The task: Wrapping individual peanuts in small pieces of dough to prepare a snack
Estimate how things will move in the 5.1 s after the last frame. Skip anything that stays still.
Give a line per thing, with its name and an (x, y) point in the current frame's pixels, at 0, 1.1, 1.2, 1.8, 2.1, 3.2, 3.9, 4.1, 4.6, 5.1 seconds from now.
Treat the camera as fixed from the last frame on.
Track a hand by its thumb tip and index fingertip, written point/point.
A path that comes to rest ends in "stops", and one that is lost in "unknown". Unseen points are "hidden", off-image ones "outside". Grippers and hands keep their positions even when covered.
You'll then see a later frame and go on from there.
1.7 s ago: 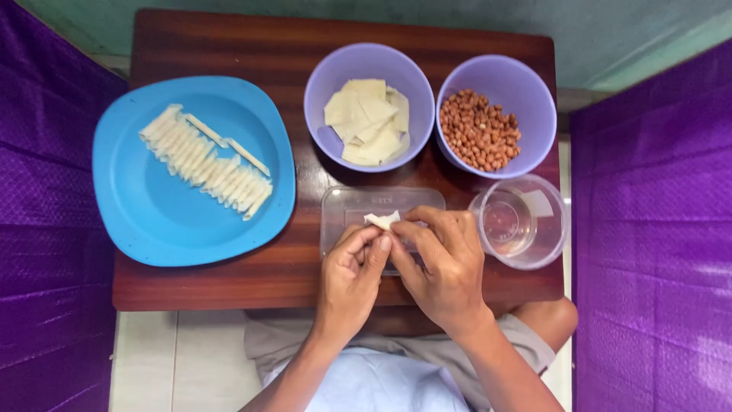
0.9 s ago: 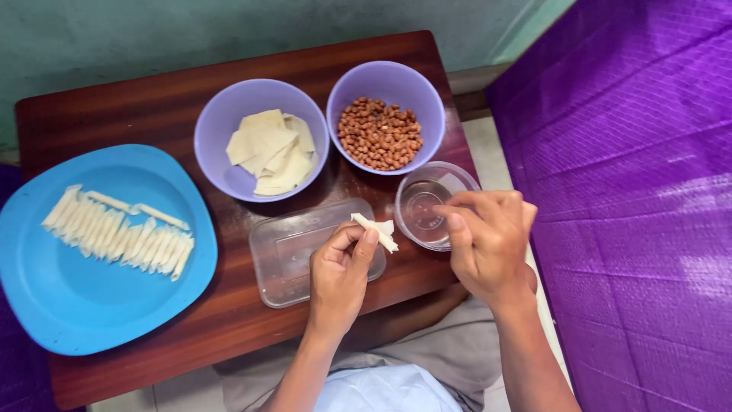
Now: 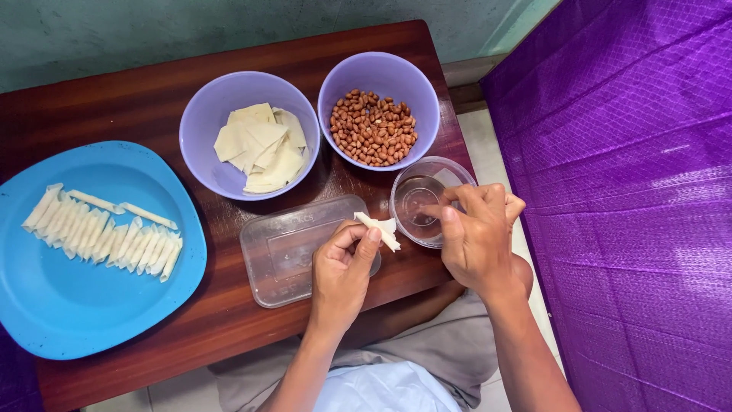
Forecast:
rolled white dough wrapper: (379, 229) (380, 238) (379, 239) (372, 239) (370, 243) (371, 251) (368, 266) (364, 268) (361, 265) (356, 252)
left hand: (380, 229)/(386, 249) (377, 237)/(386, 259) (375, 237)/(387, 256) (367, 247)/(378, 253) (366, 249)/(377, 256) (383, 266)/(370, 258) (386, 296)/(375, 261) (356, 276)/(362, 262) (340, 258)/(348, 254) (356, 268)/(353, 250)
right hand: (447, 208)/(422, 216) (417, 271)/(389, 236) (414, 273)/(386, 236) (410, 271)/(393, 237) (422, 252)/(410, 230) (388, 279)/(404, 244) (384, 283)/(392, 222) (378, 285)/(390, 222) (373, 284)/(385, 222) (360, 264)/(370, 209)

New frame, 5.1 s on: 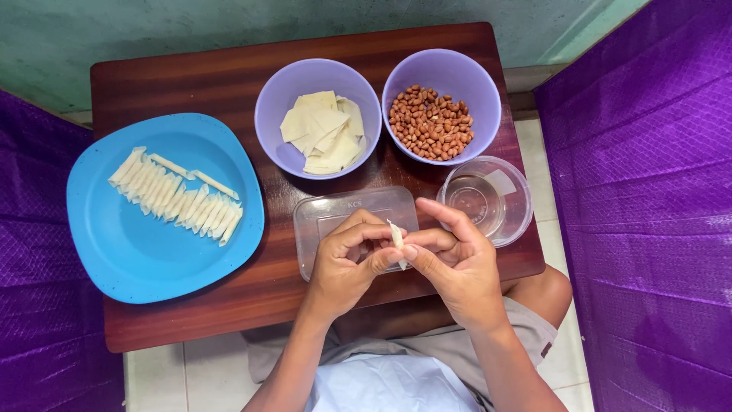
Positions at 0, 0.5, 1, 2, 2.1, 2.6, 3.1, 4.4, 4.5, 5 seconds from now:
rolled white dough wrapper: (398, 241) (343, 253) (203, 202) (157, 169) (156, 170) (170, 170) stops
small white dough wrapper: hidden hidden hidden hidden hidden hidden hidden (316, 175) (331, 202) (345, 244)
left hand: (404, 254)/(401, 237) (314, 265)/(316, 245) (60, 251)/(77, 237) (79, 197)/(83, 187) (77, 196)/(83, 186) (82, 193)/(86, 185) (193, 173)/(195, 158) (328, 199)/(322, 189) (341, 220)/(334, 209) (343, 247)/(341, 212)
right hand: (406, 252)/(421, 200) (333, 266)/(338, 207) (170, 217)/(156, 179) (135, 171)/(94, 145) (135, 174)/(94, 145) (165, 181)/(132, 153) (306, 112)/(295, 116) (384, 174)/(376, 148) (390, 186)/(371, 157) (379, 235)/(392, 204)

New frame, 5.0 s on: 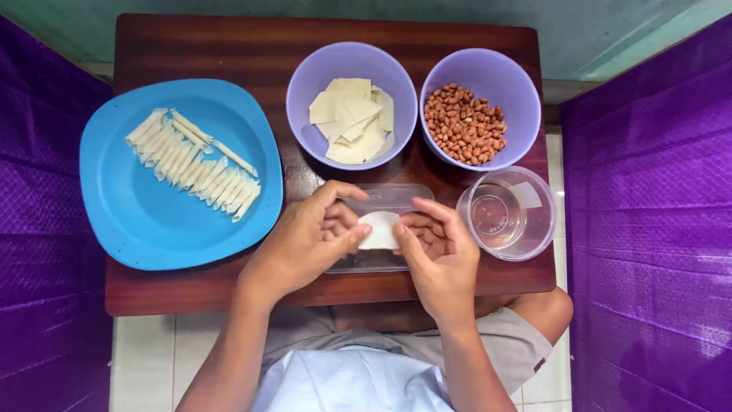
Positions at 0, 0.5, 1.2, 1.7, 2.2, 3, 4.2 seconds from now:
left hand: (363, 236)/(365, 200) (354, 229)/(354, 219) (344, 226)/(328, 244) (343, 231)/(315, 256) (342, 236)/(323, 254) (422, 186)/(407, 199) (444, 204)/(426, 205)
right hand: (399, 229)/(416, 199) (383, 237)/(384, 213) (397, 241)/(402, 244) (396, 239)/(391, 242) (405, 248)/(396, 246) (430, 145)/(419, 132) (449, 144)/(432, 118)

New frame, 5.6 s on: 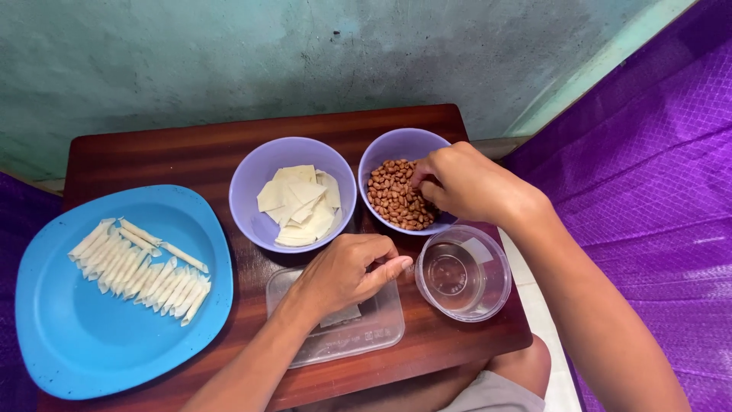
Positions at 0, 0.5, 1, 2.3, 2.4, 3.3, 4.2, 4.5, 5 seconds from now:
small white dough wrapper: (339, 310) (339, 310) (339, 310) (349, 300) (348, 299) (349, 304) (348, 297) stops
single peanut: hidden (412, 188) hidden hidden (374, 309) hidden hidden hidden hidden
left hand: (405, 263)/(386, 272) (403, 259)/(386, 269) (404, 260)/(387, 270) (348, 321)/(350, 310) (333, 320)/(345, 317) (343, 325)/(342, 317) (338, 316)/(342, 306) (340, 318)/(340, 307) (353, 316)/(346, 310)
right hand: (426, 188)/(421, 191) (425, 190)/(417, 189) (412, 194)/(409, 192) (371, 303)/(362, 300) (377, 301)/(370, 298) (367, 313)/(360, 310) (361, 322)/(350, 311) (359, 313)/(352, 311) (356, 318)/(352, 310)

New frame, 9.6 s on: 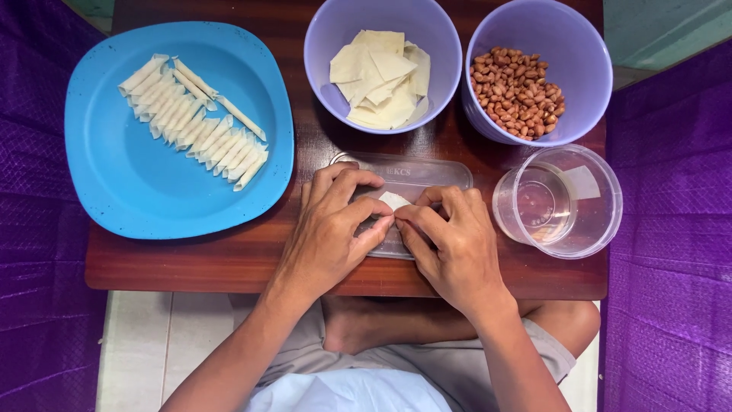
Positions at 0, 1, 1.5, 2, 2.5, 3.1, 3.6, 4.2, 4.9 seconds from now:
small white dough wrapper: (393, 204) (384, 207) (382, 203) (398, 222) (417, 238) (501, 241) (506, 241) (511, 245) (506, 254)
left hand: (390, 221)/(387, 217) (388, 215)/(385, 201) (367, 194)/(373, 184) (410, 253)/(416, 237) (425, 253)/(437, 253) (509, 240)/(500, 265) (511, 239)/(502, 265) (516, 244)/(504, 270) (512, 261)/(510, 264)
right hand: (402, 216)/(399, 214) (399, 214)/(394, 210) (397, 207)/(392, 201) (413, 233)/(414, 218) (457, 259)/(457, 245) (612, 233)/(560, 215) (621, 237)/(562, 219) (583, 297)/(525, 242) (543, 282)/(574, 241)

